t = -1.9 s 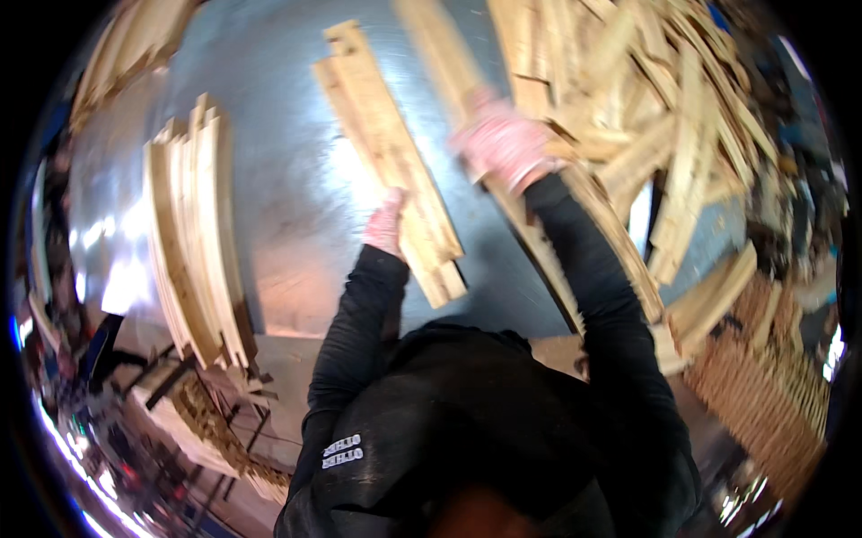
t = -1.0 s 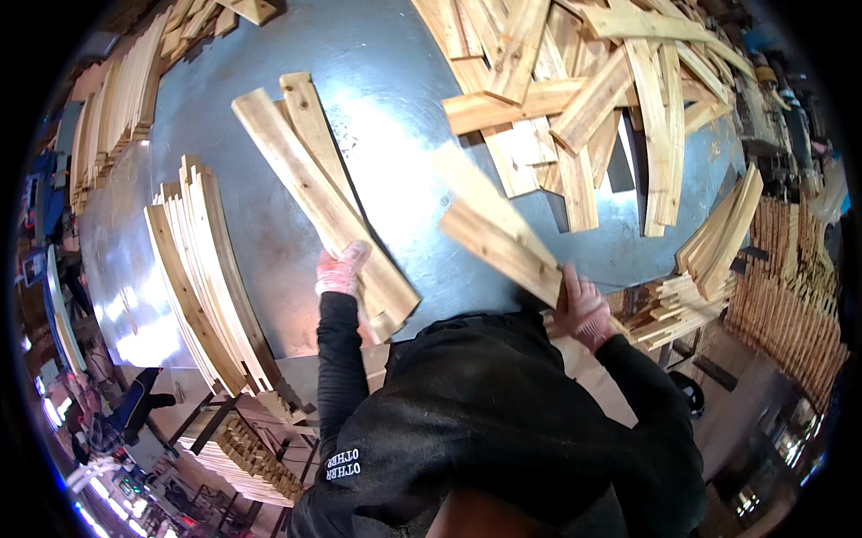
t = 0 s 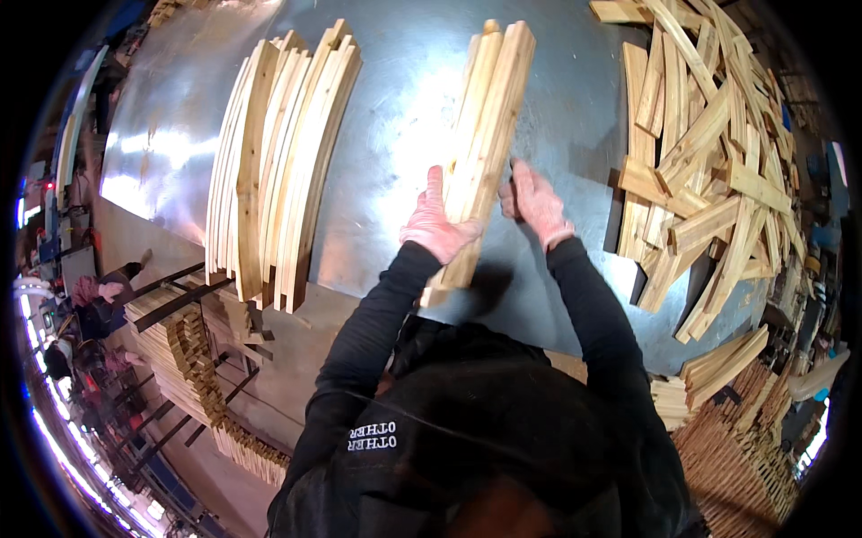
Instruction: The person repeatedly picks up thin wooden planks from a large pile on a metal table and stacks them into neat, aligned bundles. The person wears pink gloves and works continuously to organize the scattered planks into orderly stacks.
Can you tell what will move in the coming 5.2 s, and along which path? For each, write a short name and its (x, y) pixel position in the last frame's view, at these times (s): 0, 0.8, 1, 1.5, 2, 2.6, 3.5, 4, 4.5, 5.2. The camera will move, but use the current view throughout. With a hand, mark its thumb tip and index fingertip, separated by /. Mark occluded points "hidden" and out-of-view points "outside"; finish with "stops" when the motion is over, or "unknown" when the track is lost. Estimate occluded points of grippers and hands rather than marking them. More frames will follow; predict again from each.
bundle of wooden planks: (481, 155) (348, 150) (351, 165) stops
pair of wooden planks: (496, 155) (366, 150) (345, 168) hidden hidden hidden hidden hidden hidden hidden
thin wooden plank: hidden hidden (730, 94) (670, 128) (682, 220) (273, 146) hidden hidden hidden hidden
stack of wooden planks: hidden hidden hidden hidden hidden hidden (626, 95) (561, 172) (573, 198) (541, 205)
long wooden plank: hidden hidden hidden hidden hidden hidden hidden (732, 130) (701, 132) (628, 72)
left hand: (475, 223)/(427, 168) (368, 255)/(329, 214) (345, 251)/(310, 223) (600, 194)/(581, 183) (608, 238)/(615, 159) (284, 197)/(260, 195) (615, 220)/(622, 183) (557, 170)/(552, 177) (583, 197)/(571, 193) (538, 187)/(526, 178)
right hand: (510, 166)/(503, 179) (373, 223)/(383, 188) (588, 102)/(607, 65) (645, 133)/(645, 134) (666, 207)/(663, 173) (691, 162)/(695, 115) (702, 80)/(684, 45) (634, 184)/(669, 159) (666, 136)/(671, 99) (687, 283)/(714, 283)

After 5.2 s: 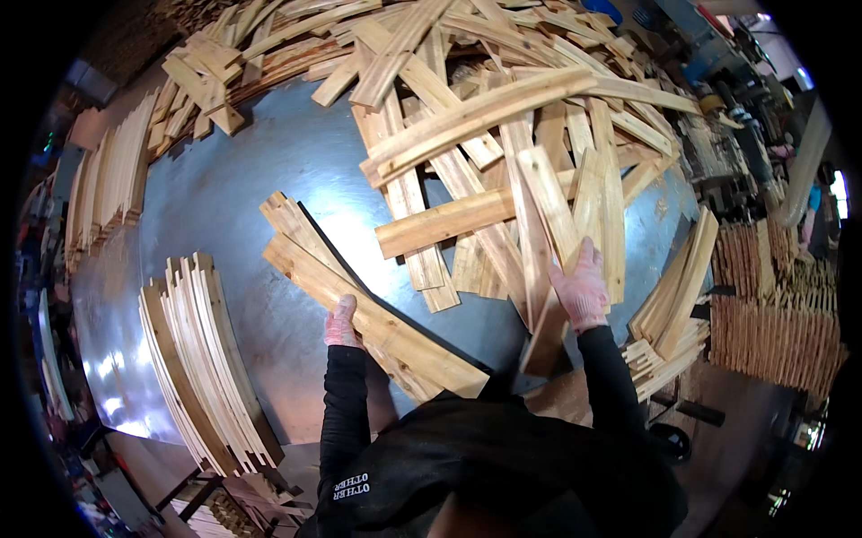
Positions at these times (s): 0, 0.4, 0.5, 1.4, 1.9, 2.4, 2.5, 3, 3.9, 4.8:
stack of wooden planks: (366, 307) (325, 316) (325, 319) (319, 302) (297, 304) (298, 299) (292, 292) (291, 305) (302, 314) (296, 307)
pair of wooden planks: (559, 229) (400, 214) (333, 165) (335, 251) (303, 295) (305, 302) (301, 296) (302, 306) hidden hidden
long wooden plank: (478, 118) (478, 118) (478, 118) (478, 118) (478, 118) (478, 118) (478, 118) (320, 280) (320, 317) hidden
thin wooden plank: hidden hidden hidden hidden hidden hidden hidden (417, 203) (373, 256) (295, 326)
left hand: (349, 299)/(345, 292) (317, 315)/(312, 311) (322, 316)/(315, 310) (301, 296)/(305, 294) (283, 287)/(260, 289) (323, 349)/(271, 338) (328, 352)/(271, 339) (325, 351)/(269, 340) (340, 368)/(285, 363) (340, 367)/(282, 362)
right hand: (552, 268)/(590, 239) (417, 252)/(425, 198) (294, 174)/(307, 132) (353, 276)/(352, 246) (294, 304)/(303, 274) (297, 316)/(323, 286) (288, 286)/(314, 252) (327, 326)/(331, 316) (407, 297)/(407, 272) (296, 30)/(304, 19)

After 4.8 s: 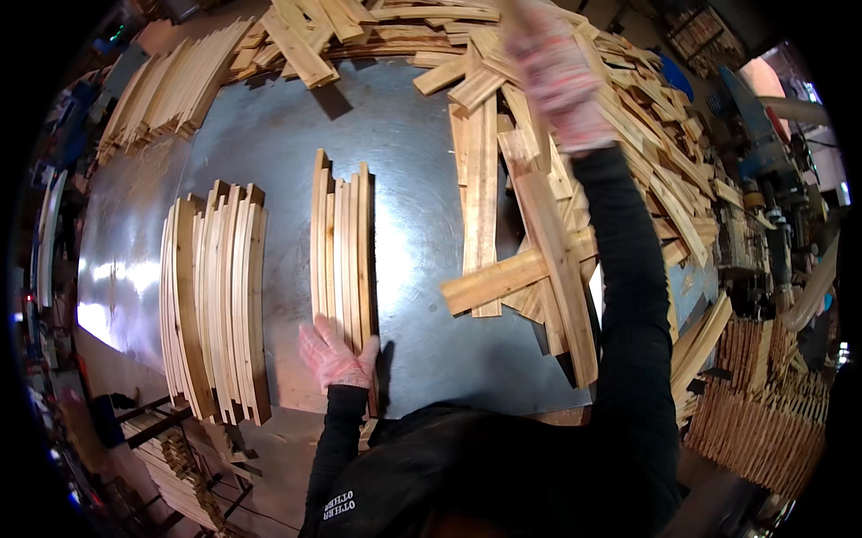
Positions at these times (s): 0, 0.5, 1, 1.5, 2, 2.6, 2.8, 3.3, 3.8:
stack of wooden planks: (343, 269) (344, 275) (344, 275) (345, 305) (348, 284) (348, 284) (367, 305) (374, 311) (383, 307)
wide wooden plank: (539, 54) (475, 176) (395, 243) (387, 270) (380, 252) (380, 252) (379, 288) hidden hidden
thin wooden plank: (559, 269) (559, 269) (519, 241) (534, 183) hidden hidden hidden hidden hidden
knotted wooden plank: hidden hidden (545, 239) (545, 239) (492, 206) (481, 248) (416, 275) (411, 305) (415, 300)
brownish wooden plank: (525, 269) (525, 269) (525, 269) (525, 269) (525, 269) (414, 189) (397, 285) hidden hidden
left hand: (369, 341)/(315, 317) (442, 294)/(443, 273) (406, 330)/(407, 318) (384, 367)/(362, 345) (392, 340)/(361, 314) (400, 279)/(385, 248) (397, 397)/(385, 372) (349, 419)/(366, 411) (361, 407)/(368, 403)
right hand: (503, 18)/(487, 9) (552, 173)/(580, 127) (564, 278)/(565, 224) (567, 191)/(580, 138) (468, 202)/(462, 211) (472, 242)/(461, 254) (390, 291)/(421, 269) (371, 194)/(381, 154) (347, 163)/(364, 150)

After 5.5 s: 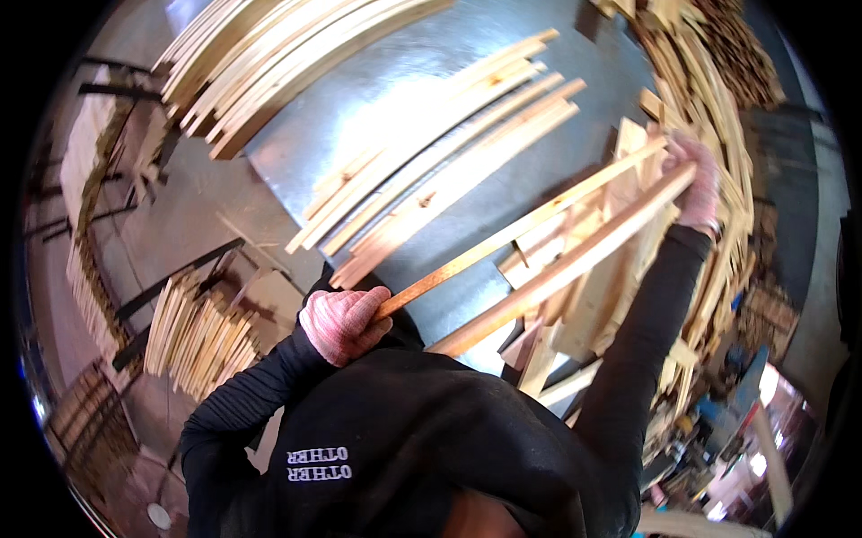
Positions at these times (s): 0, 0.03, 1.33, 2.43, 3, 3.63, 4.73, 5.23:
orange-edged wooden plank: (519, 226) (528, 228) outside outside outside hidden hidden hidden
thin wooden plank: (572, 266) (569, 269) (574, 224) (319, 24) hidden hidden hidden hidden
small bunch of wooden planks: hidden hidden hidden hidden (563, 213) (542, 232) (527, 245) (510, 180)
left hand: (382, 319)/(383, 294) (389, 321)/(390, 297) (232, 68)/(221, 44) (252, 52)/(243, 7) (253, 36)/outside (491, 275)/(476, 219) (506, 272)/(506, 245) (447, 237)/(442, 190)
right hand: (686, 138)/(673, 130) (687, 148)/(676, 141) (563, 224)/(601, 230) outside/(332, 10) (549, 217)/(596, 242) (499, 328)/(537, 308) (516, 270)/(516, 258) (544, 220)/(597, 229)

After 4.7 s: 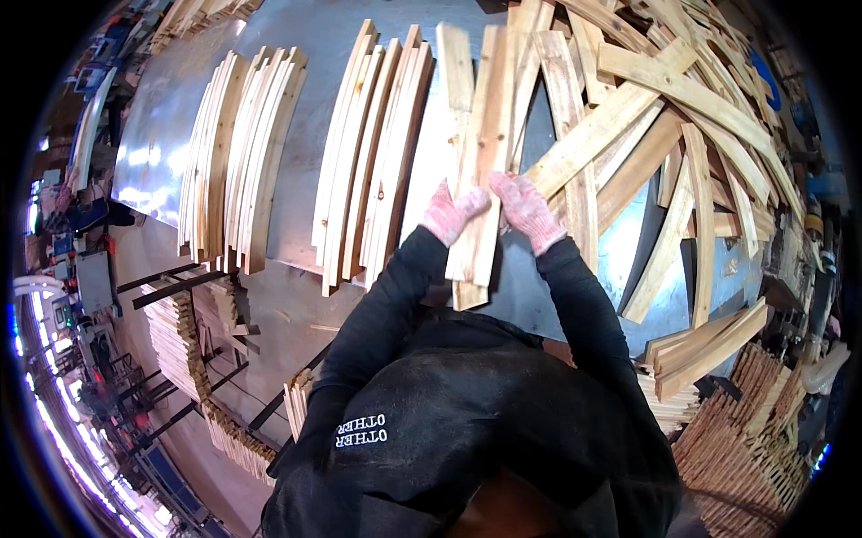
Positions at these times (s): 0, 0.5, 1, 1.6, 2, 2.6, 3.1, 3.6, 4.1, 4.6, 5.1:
stack of wooden planks: (370, 159) (370, 159) (370, 159) (372, 151) (373, 153) (373, 153) (400, 158) (400, 123) (359, 47) (331, 163) (284, 152)
small bunch of wooden planks: (478, 161) (437, 133) (407, 149) hidden hidden hidden hidden hidden hidden hidden hidden
pair of wooden planks: hidden (523, 97) (505, 162) (418, 146) (403, 146) (403, 146) hidden hidden hidden hidden hidden
thin wooden plank: (572, 155) (572, 155) (572, 155) (519, 150) (303, 168) hidden hidden hidden hidden hidden hidden
pale wooden plank: (694, 94) (694, 94) (694, 94) (694, 94) (694, 94) (553, 141) (465, 59) stops
left hand: (482, 194)/(473, 177) (435, 210)/(405, 183) (491, 213)/(483, 181) (405, 211)/(367, 181) (324, 163)/(318, 147) (279, 171)/(249, 151) (352, 151)/(338, 152) (370, 81)/(353, 57) (307, 51)/(318, 37) (292, 180)/(291, 168) (244, 185)/(247, 180)
right hand: (489, 186)/(492, 179) (495, 135)/(543, 101) (521, 215)/(513, 201) (487, 264)/(489, 253) (454, 202)/(440, 156) (531, 151)/(517, 93) (436, 77)/(469, 84) (434, 43)/(449, 34) (392, 6)/outside (338, 175)/(368, 140) (289, 65)/(310, 45)

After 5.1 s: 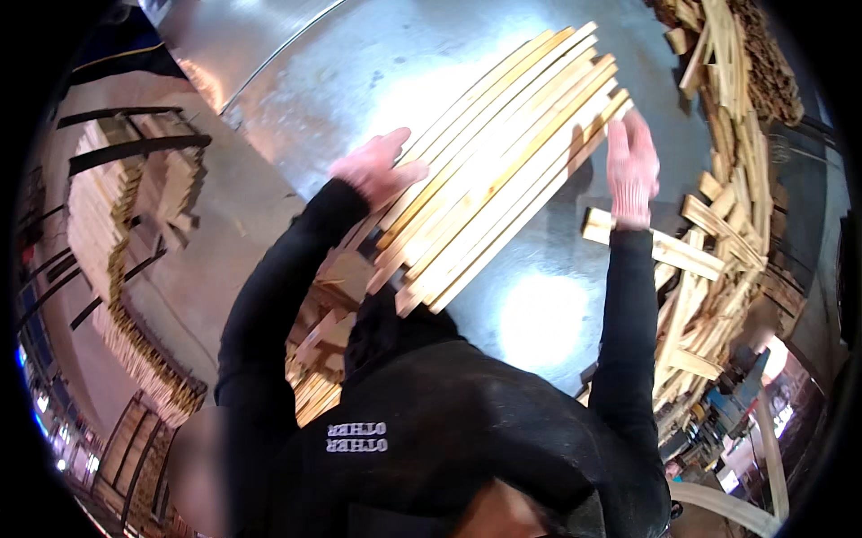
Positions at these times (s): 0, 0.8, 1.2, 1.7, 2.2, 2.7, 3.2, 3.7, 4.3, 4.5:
stack of wooden planks: (492, 161) (477, 164) (492, 178) (492, 178) (476, 167) (495, 142) (591, 209) stops
pale wooden plank: (657, 245) (657, 245) (657, 245) (657, 245) (657, 245) (657, 245) (657, 245) (657, 245) (689, 276) (600, 259)
slim bundle of wooden planks: hidden (467, 145) (488, 162) (580, 142) (327, 61) (390, 49) stops
thin wooden plank: hidden hidden hidden hidden (664, 277) (667, 251) (616, 239) (620, 254) (698, 251) (641, 288)
thin wooden plank: hidden hidden hidden hidden hidden (735, 313) (730, 308) (632, 272) (677, 237) (638, 289)
left hand: (426, 165)/(406, 132) (341, 243)/(349, 233) (335, 288)/(334, 267) (441, 228)/(440, 151) (300, 105)/(282, 89) (427, 141)/(408, 101) (581, 266)/(563, 216) (587, 254)/(584, 254) (595, 277)/(598, 245) (587, 277)/(584, 258)
right hand: (613, 119)/(630, 113) (578, 20)/(589, 20) (625, 32)/(626, 32) (747, 76)/(717, 43) (535, 194)/(541, 186) (567, 201)/(622, 204) (687, 293)/(718, 299) (608, 270)/(602, 250) (720, 277)/(723, 264) (618, 275)/(634, 263)

